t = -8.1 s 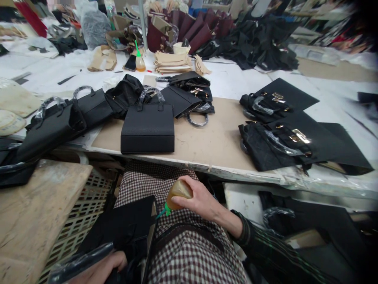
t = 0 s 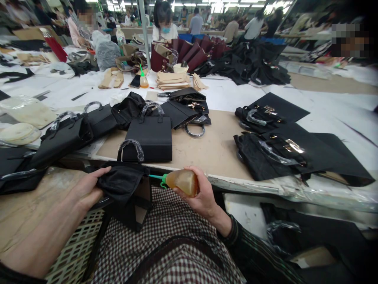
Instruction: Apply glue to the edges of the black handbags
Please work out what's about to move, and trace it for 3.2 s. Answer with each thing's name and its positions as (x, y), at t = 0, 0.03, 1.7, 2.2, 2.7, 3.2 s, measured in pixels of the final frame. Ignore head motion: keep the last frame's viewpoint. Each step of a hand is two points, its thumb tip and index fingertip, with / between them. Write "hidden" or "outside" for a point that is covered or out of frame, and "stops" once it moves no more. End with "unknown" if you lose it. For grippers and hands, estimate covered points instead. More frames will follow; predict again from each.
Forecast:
amber glue bottle with green nozzle: (182, 182) (182, 181) (174, 198) (174, 200) (172, 202) (170, 204)
left hand: (113, 171)/(117, 167) (113, 171)/(117, 167) (115, 171)/(117, 165) (115, 171)/(118, 166) (114, 172)/(117, 167) (107, 176)/(109, 171)
right hand: (175, 189)/(184, 170) (175, 189)/(184, 169) (168, 206)/(171, 187) (169, 208)/(173, 187) (166, 209)/(170, 191) (165, 211)/(169, 194)

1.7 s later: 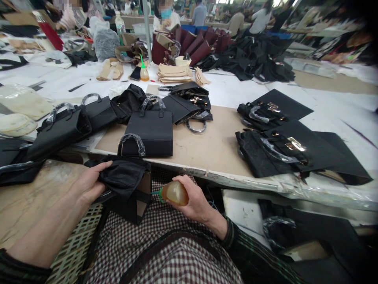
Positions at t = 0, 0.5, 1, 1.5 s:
left hand: (114, 165)/(117, 160) (114, 165)/(118, 160) (113, 166)/(116, 161) (106, 170)/(109, 165)

